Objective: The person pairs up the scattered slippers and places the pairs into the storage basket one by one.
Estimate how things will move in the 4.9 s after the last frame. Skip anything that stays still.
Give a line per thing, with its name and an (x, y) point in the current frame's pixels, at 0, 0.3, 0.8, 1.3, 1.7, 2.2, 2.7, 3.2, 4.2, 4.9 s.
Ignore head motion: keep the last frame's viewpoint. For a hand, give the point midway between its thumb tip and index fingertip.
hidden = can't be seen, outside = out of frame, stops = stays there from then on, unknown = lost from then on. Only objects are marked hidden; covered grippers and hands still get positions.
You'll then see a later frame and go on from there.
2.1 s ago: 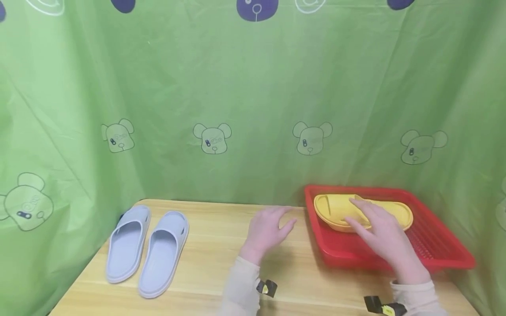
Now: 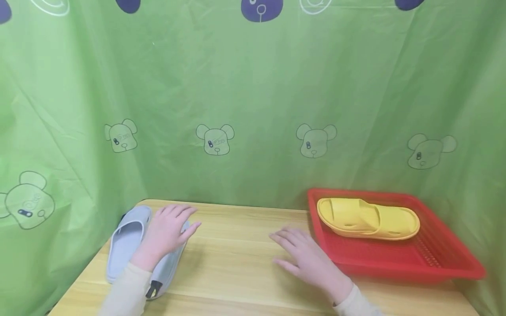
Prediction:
light blue-gray slipper: (127, 242) (127, 242) (127, 242) (127, 242) (127, 242) (127, 242) (127, 242) (132, 245) (132, 248) (136, 255)
left hand: (211, 215) (199, 217) (181, 215) (165, 216) (160, 216) (161, 214) (160, 211) (161, 214) (163, 217) (167, 222)
right hand: (284, 246) (275, 248) (256, 248) (237, 247) (224, 246) (211, 243) (197, 237) (188, 234) (185, 228) (190, 227)

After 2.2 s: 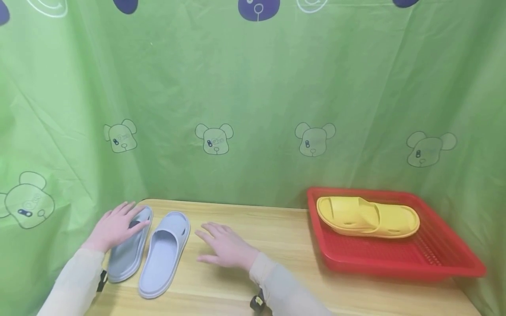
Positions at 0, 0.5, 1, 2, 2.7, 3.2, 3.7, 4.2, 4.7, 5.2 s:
light blue-gray slipper: (130, 245) (130, 245) (130, 244) (130, 247) (134, 254) (137, 256) (137, 256) (139, 246) (140, 232) (139, 228)
light blue-gray slipper: (164, 254) (164, 254) (164, 254) (161, 255) (168, 257) (174, 259) (175, 261) (178, 252) (183, 246) (187, 242)
left hand: (161, 213) (160, 211) (161, 214) (163, 217) (167, 222) (169, 227) (169, 227) (168, 218) (167, 209) (168, 206)
right hand: (210, 242) (196, 237) (187, 234) (185, 227) (189, 227) (187, 226) (187, 227) (191, 220) (198, 215) (203, 213)

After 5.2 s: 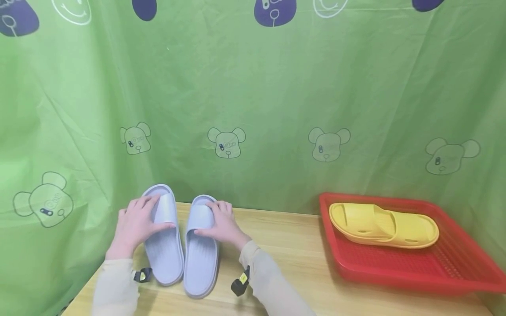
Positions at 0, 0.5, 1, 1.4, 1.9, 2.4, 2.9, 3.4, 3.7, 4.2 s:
light blue-gray slipper: (163, 236) (161, 231) (161, 231) (160, 228) (161, 224) (157, 219) (153, 214) (156, 210) (162, 210) (178, 209)
light blue-gray slipper: (202, 247) (210, 239) (214, 238) (219, 235) (229, 226) (233, 219) (240, 211) (243, 203) stops
left hand: (180, 208) (174, 204) (171, 204) (167, 203) (164, 202) (156, 202) (149, 203) (151, 204) (159, 204) (174, 202)
right hand: (214, 216) (225, 212) (231, 213) (240, 211) (251, 206) (259, 202) (269, 198) stops

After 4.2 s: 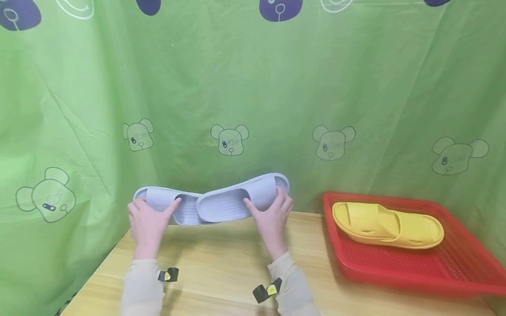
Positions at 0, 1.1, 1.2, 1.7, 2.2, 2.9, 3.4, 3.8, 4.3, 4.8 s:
light blue-gray slipper: (244, 199) (240, 201) (239, 201) (234, 203) (231, 204) (220, 206) (214, 213) stops
left hand: (176, 199) (187, 199) (188, 199) (194, 199) (195, 198) (184, 201) (180, 201) (181, 201) (182, 200) (184, 199)
right hand: (274, 193) (266, 195) (266, 195) (259, 198) (253, 201) (244, 203) (238, 206) (238, 214) stops

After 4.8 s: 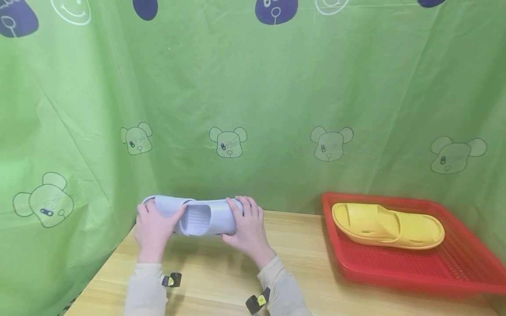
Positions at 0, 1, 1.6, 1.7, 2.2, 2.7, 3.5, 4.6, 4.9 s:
light blue-gray slipper: (173, 207) (173, 209) (175, 210) (176, 209) (185, 208) (191, 213) (191, 216) (195, 216) (195, 216)
light blue-gray slipper: (214, 217) (212, 220) (214, 220) (215, 219) (225, 217) (232, 215) (229, 215) stops
left hand: (183, 202) (183, 204) (184, 204) (186, 204) (194, 204) (197, 213) (197, 216) stops
right hand: (237, 216) (236, 220) (239, 221) (240, 221) (248, 217) (255, 215) (255, 215) (249, 216) (250, 216)

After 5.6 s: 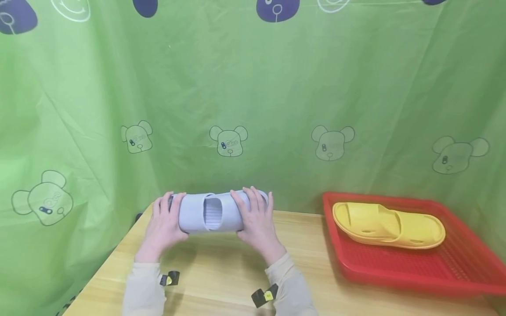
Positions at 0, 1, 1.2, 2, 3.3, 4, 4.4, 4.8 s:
light blue-gray slipper: (195, 212) (212, 207) (215, 206) (230, 206) (277, 205) (306, 209) (321, 208) (335, 209)
light blue-gray slipper: (228, 212) (246, 207) (249, 206) (264, 207) (317, 210) (350, 216) (366, 216) (383, 217)
left hand: (199, 214) (207, 203) (205, 202) (206, 201) (234, 210) (254, 218) (270, 226) (286, 232)
right hand: (249, 211) (264, 207) (267, 207) (282, 207) (335, 210) (367, 217) (384, 217) (401, 218)

